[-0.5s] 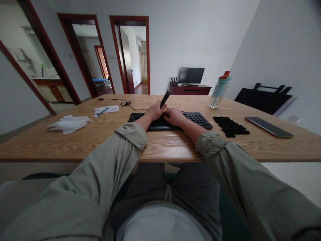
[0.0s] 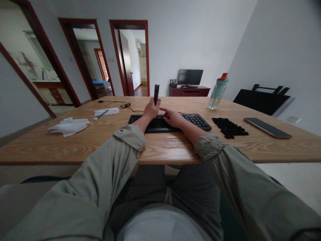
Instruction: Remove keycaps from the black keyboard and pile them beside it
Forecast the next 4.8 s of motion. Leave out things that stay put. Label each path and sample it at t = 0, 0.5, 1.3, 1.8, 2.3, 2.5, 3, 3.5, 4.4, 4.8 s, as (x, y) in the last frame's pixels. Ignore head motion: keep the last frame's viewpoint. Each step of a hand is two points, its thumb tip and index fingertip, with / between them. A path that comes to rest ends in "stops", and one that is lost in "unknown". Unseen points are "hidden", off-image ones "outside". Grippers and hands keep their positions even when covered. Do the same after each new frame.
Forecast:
black stick-shaped prying tool: (156, 94) (140, 87) (136, 89) (139, 90) (144, 91) (142, 90) (142, 90) (152, 95) (170, 105) (170, 107)
small black keycap: hidden (172, 120) (177, 121) (232, 114) (240, 138) (240, 138) (239, 134) hidden hidden hidden
left hand: (159, 100)/(157, 101) (144, 91)/(145, 95) (141, 91)/(142, 98) (144, 93)/(145, 98) stops
right hand: (164, 118)/(159, 109) (172, 122)/(170, 121) (177, 123)/(175, 123) (228, 117)/(231, 116) (243, 139)/(243, 139) (244, 140)/(241, 138) (238, 133)/(239, 130) (167, 103)/(167, 104) (163, 104)/(166, 111) (164, 106)/(167, 113)

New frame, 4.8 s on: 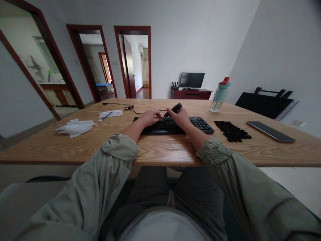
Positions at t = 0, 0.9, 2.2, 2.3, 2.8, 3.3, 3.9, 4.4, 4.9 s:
black stick-shaped prying tool: (174, 110) (173, 110) (174, 109) (171, 107) (168, 106) (165, 105) (157, 101) (148, 96) (158, 114)
small black keycap: hidden hidden hidden hidden hidden hidden hidden (168, 118) (255, 139)
left hand: (160, 119)/(161, 119) (161, 119)/(162, 120) (170, 116)/(168, 114) (168, 115)/(166, 114) (166, 113)/(164, 111) (162, 112)/(161, 110) (158, 108)/(159, 109) (149, 103)/(150, 103) (152, 118)/(154, 114)
right hand: (167, 109)/(170, 115) (166, 110)/(170, 116) (168, 113)/(169, 114) (169, 114)/(169, 115) (164, 118)/(164, 118) (164, 118)/(163, 118) (162, 120)/(159, 118) (169, 118)/(164, 112) (250, 124)/(251, 132)

